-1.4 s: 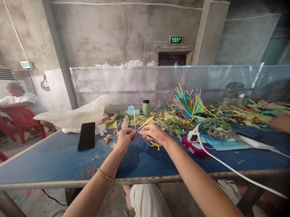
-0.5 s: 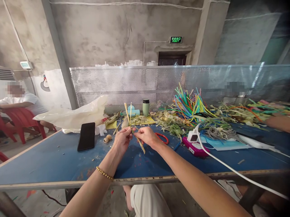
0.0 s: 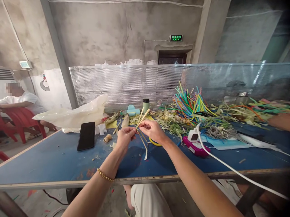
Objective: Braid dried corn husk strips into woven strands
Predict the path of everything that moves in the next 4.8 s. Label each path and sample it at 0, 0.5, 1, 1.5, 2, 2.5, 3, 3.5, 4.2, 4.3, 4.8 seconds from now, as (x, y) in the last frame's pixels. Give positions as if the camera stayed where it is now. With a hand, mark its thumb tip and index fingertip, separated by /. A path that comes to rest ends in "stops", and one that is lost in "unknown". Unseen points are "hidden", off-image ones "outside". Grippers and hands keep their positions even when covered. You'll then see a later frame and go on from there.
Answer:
left hand: (139, 129)/(138, 132) (142, 131)/(140, 133) (141, 130)/(139, 132) (141, 131)/(139, 131) (142, 131)/(141, 133) (141, 132)/(139, 132) (143, 133)/(140, 132) (142, 135)/(139, 134) (142, 133)/(138, 132) stops
right hand: (139, 128)/(139, 129) (139, 127)/(141, 130) (140, 126)/(142, 130) (141, 127)/(144, 130) (141, 126)/(145, 126) (141, 126)/(144, 127) (141, 127)/(143, 127) (139, 126)/(142, 128) (138, 127)/(143, 130) stops

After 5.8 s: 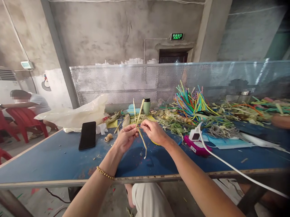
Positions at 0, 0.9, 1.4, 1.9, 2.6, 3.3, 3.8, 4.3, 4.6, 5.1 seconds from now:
left hand: (139, 129)/(138, 127) (138, 131)/(139, 125) (139, 130)/(138, 126) (138, 128)/(136, 125) (139, 129)/(138, 126) (142, 130)/(141, 130) (144, 132)/(143, 132) stops
right hand: (141, 127)/(142, 130) (141, 127)/(140, 130) (142, 131)/(142, 133) (137, 137)/(141, 139) (139, 122)/(140, 127) (141, 125)/(141, 126) (141, 124)/(143, 127) (142, 124)/(142, 127) (142, 127)/(141, 127) (141, 127)/(141, 127)

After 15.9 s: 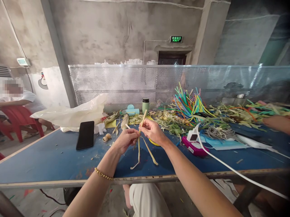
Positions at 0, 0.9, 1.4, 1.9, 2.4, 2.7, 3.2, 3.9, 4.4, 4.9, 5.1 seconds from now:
dried corn husk strips: (140, 132) (136, 129) (133, 126) (136, 128) (135, 127) (136, 128) (137, 127) (135, 127) (137, 127) (137, 127) (139, 129)
left hand: (143, 134)/(140, 135) (136, 129)/(134, 133) (132, 126)/(133, 128) (135, 128)/(137, 127) (135, 125)/(135, 126) (134, 127)/(136, 127) (134, 127)/(137, 127) (134, 126)/(137, 126) (135, 126)/(138, 127) (136, 127)/(138, 128) (138, 128)/(140, 130)
right hand: (138, 128)/(141, 128) (138, 132)/(139, 134) (140, 130)/(138, 129) (136, 132)/(140, 134) (136, 128)/(138, 134) (137, 130)/(137, 133) (138, 129)/(137, 129) (139, 130)/(136, 128) (139, 128)/(139, 130) stops

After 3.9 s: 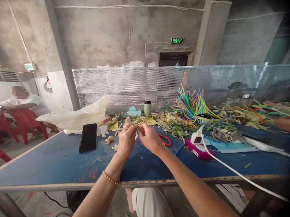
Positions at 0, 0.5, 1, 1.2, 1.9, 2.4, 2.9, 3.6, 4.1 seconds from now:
left hand: (136, 128)/(139, 128) (137, 129)/(140, 130) (138, 129)/(141, 131) (140, 130)/(142, 132) (138, 130)/(142, 130) (139, 129)/(143, 129) (139, 131)/(142, 132) (138, 131)/(140, 131) (138, 131)/(141, 134)
right hand: (141, 132)/(138, 131) (141, 130)/(141, 133) (142, 130)/(140, 131) (143, 131)/(141, 133) (142, 132)/(140, 133) (143, 133)/(142, 135) (143, 133)/(143, 135) (142, 132)/(141, 136) (143, 136)/(142, 139)

